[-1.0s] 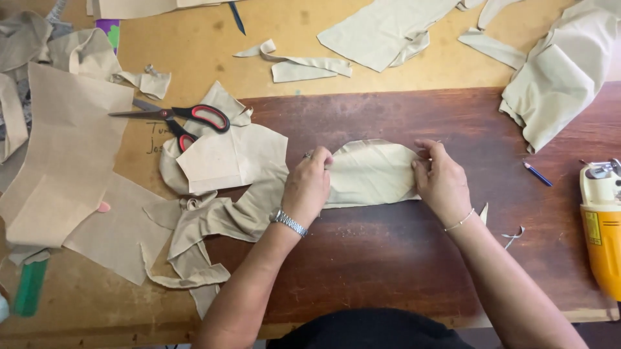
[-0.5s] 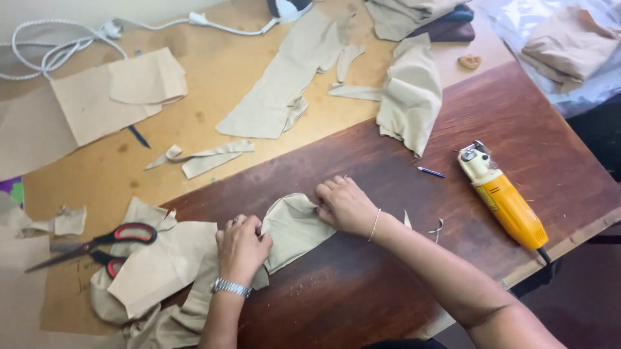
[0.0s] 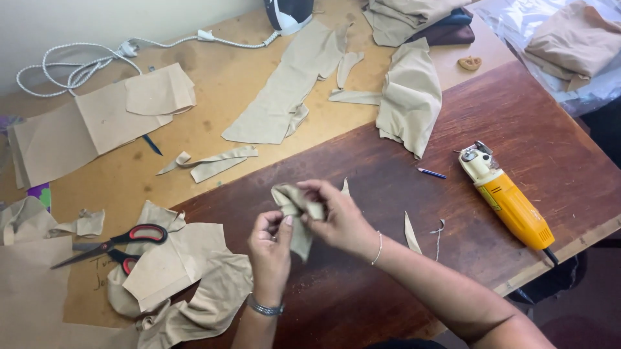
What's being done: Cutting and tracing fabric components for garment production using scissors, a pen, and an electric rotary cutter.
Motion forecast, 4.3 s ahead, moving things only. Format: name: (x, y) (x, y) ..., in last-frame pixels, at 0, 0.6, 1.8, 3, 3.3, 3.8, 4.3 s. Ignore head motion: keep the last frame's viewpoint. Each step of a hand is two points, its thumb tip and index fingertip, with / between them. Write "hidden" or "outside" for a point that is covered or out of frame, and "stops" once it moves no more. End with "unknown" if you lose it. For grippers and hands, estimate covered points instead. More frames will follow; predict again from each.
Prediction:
small rounded beige fabric piece: (296, 213) (284, 293) hidden (350, 134) stops
large folded beige fabric: (409, 97) (411, 82) (312, 140) stops
long beige fabric offcut: (209, 301) (209, 301) (198, 313) outside (294, 344) (305, 344) (322, 345)
paper sleeve pattern: (177, 262) (177, 262) (177, 262) (177, 262) (177, 262) (210, 256) (174, 301)
left hand: (287, 222)/(283, 215) (265, 292)/(255, 286) (263, 315)/(243, 303) outside outside (190, 272)/(190, 271) (223, 326)/(224, 308)
right hand: (308, 221)/(296, 186) (389, 119)/(390, 118) (371, 196)/(375, 176) (331, 345)/(315, 348) outside unknown

